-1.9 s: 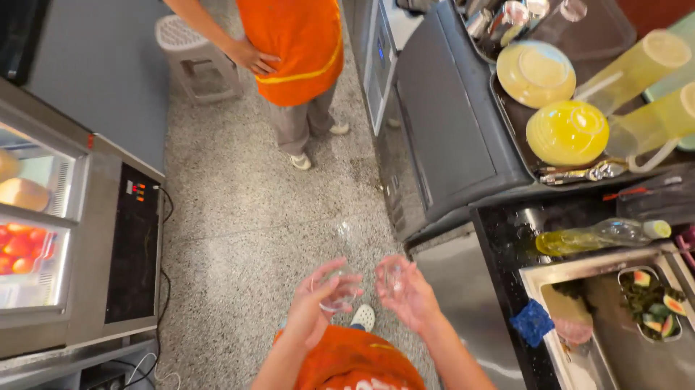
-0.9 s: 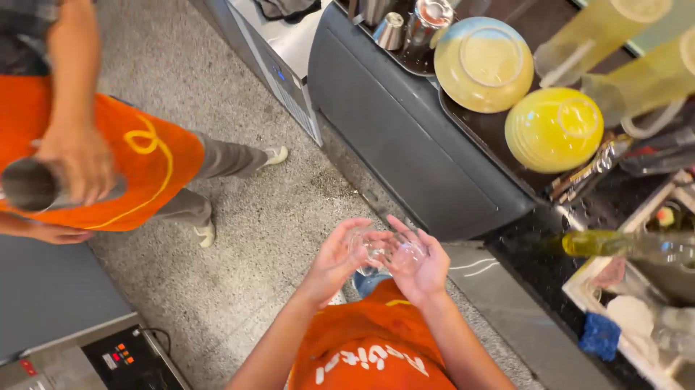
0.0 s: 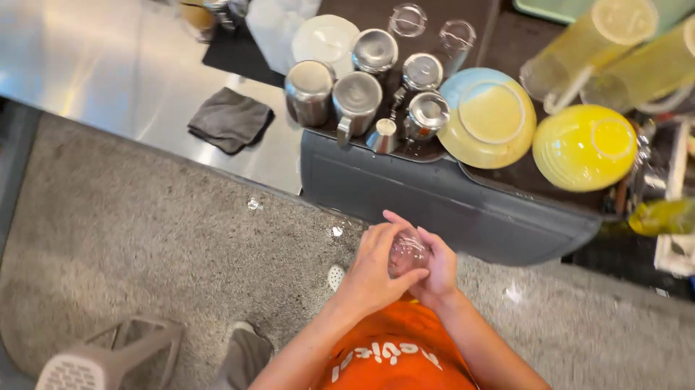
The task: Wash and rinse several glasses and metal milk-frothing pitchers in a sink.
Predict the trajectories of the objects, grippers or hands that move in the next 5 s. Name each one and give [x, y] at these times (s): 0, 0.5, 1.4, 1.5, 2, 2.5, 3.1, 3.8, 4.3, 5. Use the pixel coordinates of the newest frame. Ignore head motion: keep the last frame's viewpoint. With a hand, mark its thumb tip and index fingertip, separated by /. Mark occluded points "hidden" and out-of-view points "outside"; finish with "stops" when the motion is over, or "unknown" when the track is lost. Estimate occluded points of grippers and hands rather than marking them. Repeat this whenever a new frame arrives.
small clear glass dish: [406, 252] [386, 194] [337, 41] [334, 49] [334, 46] [327, 46] [327, 46] hidden hidden hidden
small clear glass dish: [409, 253] [388, 195] [336, 42] [333, 50] [333, 46] [326, 47] [326, 47] hidden hidden hidden
left hand: [422, 279]/[404, 228] [395, 218]/[388, 159] [327, 61]/[342, 25] [327, 62]/[343, 27] [326, 66]/[345, 25] [300, 34]/outside [326, 275]/[339, 267] outside outside outside
right hand: [422, 233]/[387, 218] [411, 167]/[374, 151] [376, 146]/[330, 129] [374, 149]/[328, 133] [355, 152]/[309, 138] [349, 166]/[310, 151] [402, 281]/[373, 257] outside outside outside

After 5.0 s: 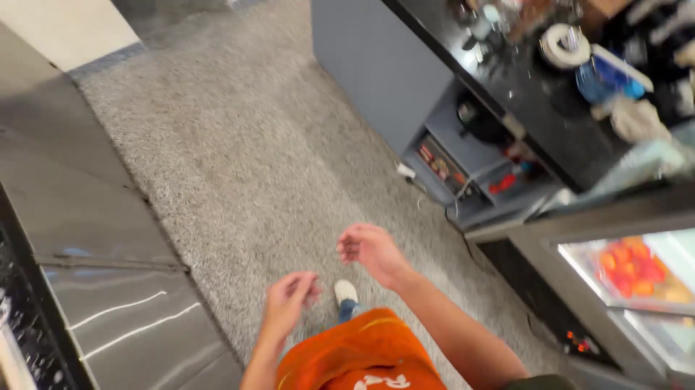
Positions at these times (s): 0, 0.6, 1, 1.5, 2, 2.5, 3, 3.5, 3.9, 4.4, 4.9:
left hand: [308, 276]/[316, 279] [245, 171]/[253, 181] [244, 167]/[251, 180] [295, 195]/[301, 208] [450, 339]/[450, 345] outside outside outside outside outside [411, 365]/[411, 376]
right hand: [355, 228]/[348, 236] [308, 168]/[301, 171] [300, 157]/[291, 160] [335, 197]/[325, 200] [495, 340]/[484, 341] outside outside outside outside outside outside/[519, 380]

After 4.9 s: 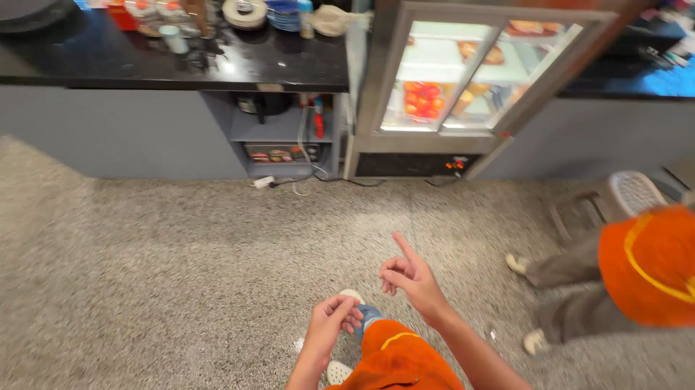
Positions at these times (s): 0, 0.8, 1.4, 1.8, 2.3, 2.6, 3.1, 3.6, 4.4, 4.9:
left hand: [348, 299]/[358, 305] [218, 345]/[229, 337] outside outside outside outside outside outside outside outside
right hand: [387, 273]/[395, 232] [204, 317]/[176, 296] outside outside outside outside outside outside outside outside

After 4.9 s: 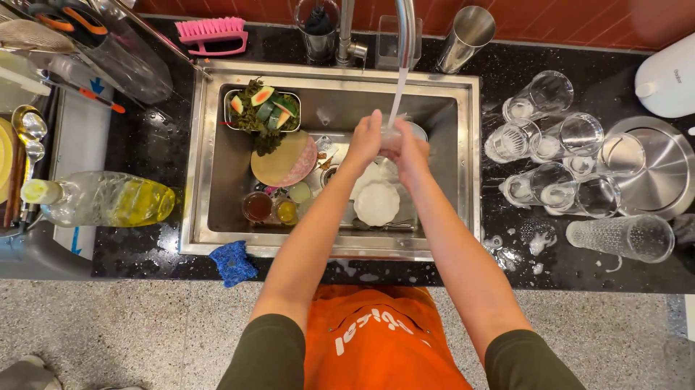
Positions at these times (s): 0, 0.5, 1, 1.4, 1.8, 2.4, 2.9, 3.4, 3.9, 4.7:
short clear drinking glass: [395, 135] [386, 128] [380, 128] [377, 126] [375, 126] [376, 123] [418, 122] [382, 125] stops
left hand: [377, 112]/[380, 118] [362, 112]/[379, 129] [357, 111]/[376, 128] [356, 108]/[374, 123] [366, 122]/[353, 105] [363, 116]/[377, 125] [393, 97]/[401, 121] [357, 113]/[371, 125] [379, 115]/[364, 88] [367, 111]/[382, 118]
right hand: [399, 121]/[393, 124] [376, 143]/[386, 111] [372, 132]/[381, 98] [372, 127]/[376, 105] [380, 112]/[383, 104] [363, 128]/[378, 100] [401, 113]/[423, 93] [369, 117]/[380, 111] [394, 100]/[381, 106] [378, 112]/[399, 96]

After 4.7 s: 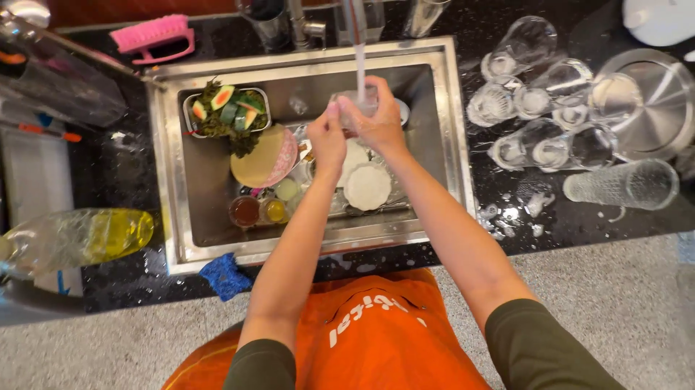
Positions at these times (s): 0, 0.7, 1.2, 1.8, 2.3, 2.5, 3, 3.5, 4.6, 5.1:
short clear drinking glass: [356, 108] [375, 158] [381, 162] [345, 190] [343, 192] [343, 193] [345, 193] [305, 187] outside outside
left hand: [332, 102]/[351, 106] [335, 25]/[340, 36] [353, 91]/[365, 85] [352, 203]/[330, 173] [352, 204]/[331, 176] [351, 203]/[330, 177] [350, 198]/[328, 171] [292, 194]/[286, 174] outside outside
right hand: [343, 102]/[364, 80] [384, 136]/[356, 154] [391, 151]/[360, 163] [363, 164]/[349, 171] [361, 167]/[348, 172] [361, 166]/[350, 172] [361, 164]/[348, 168] [319, 181]/[322, 166] [39, 368]/[52, 345] outside

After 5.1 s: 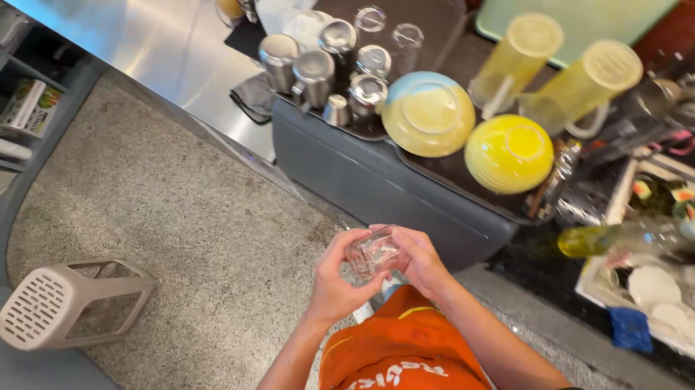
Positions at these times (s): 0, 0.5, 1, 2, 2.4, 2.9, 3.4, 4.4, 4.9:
short clear drinking glass: [374, 252] [251, 30] outside outside outside hidden hidden hidden hidden
left hand: [385, 273]/[368, 230] [274, 64]/[252, 19] outside [326, 8]/outside [312, 105]/[317, 98] [496, 293]/[485, 299] outside outside outside
right hand: [400, 232]/[374, 229] [338, 90]/[328, 89] [308, 28]/[318, 14] [296, 26]/[308, 23] [341, 97]/[344, 89] [561, 272]/[552, 269] outside outside outside

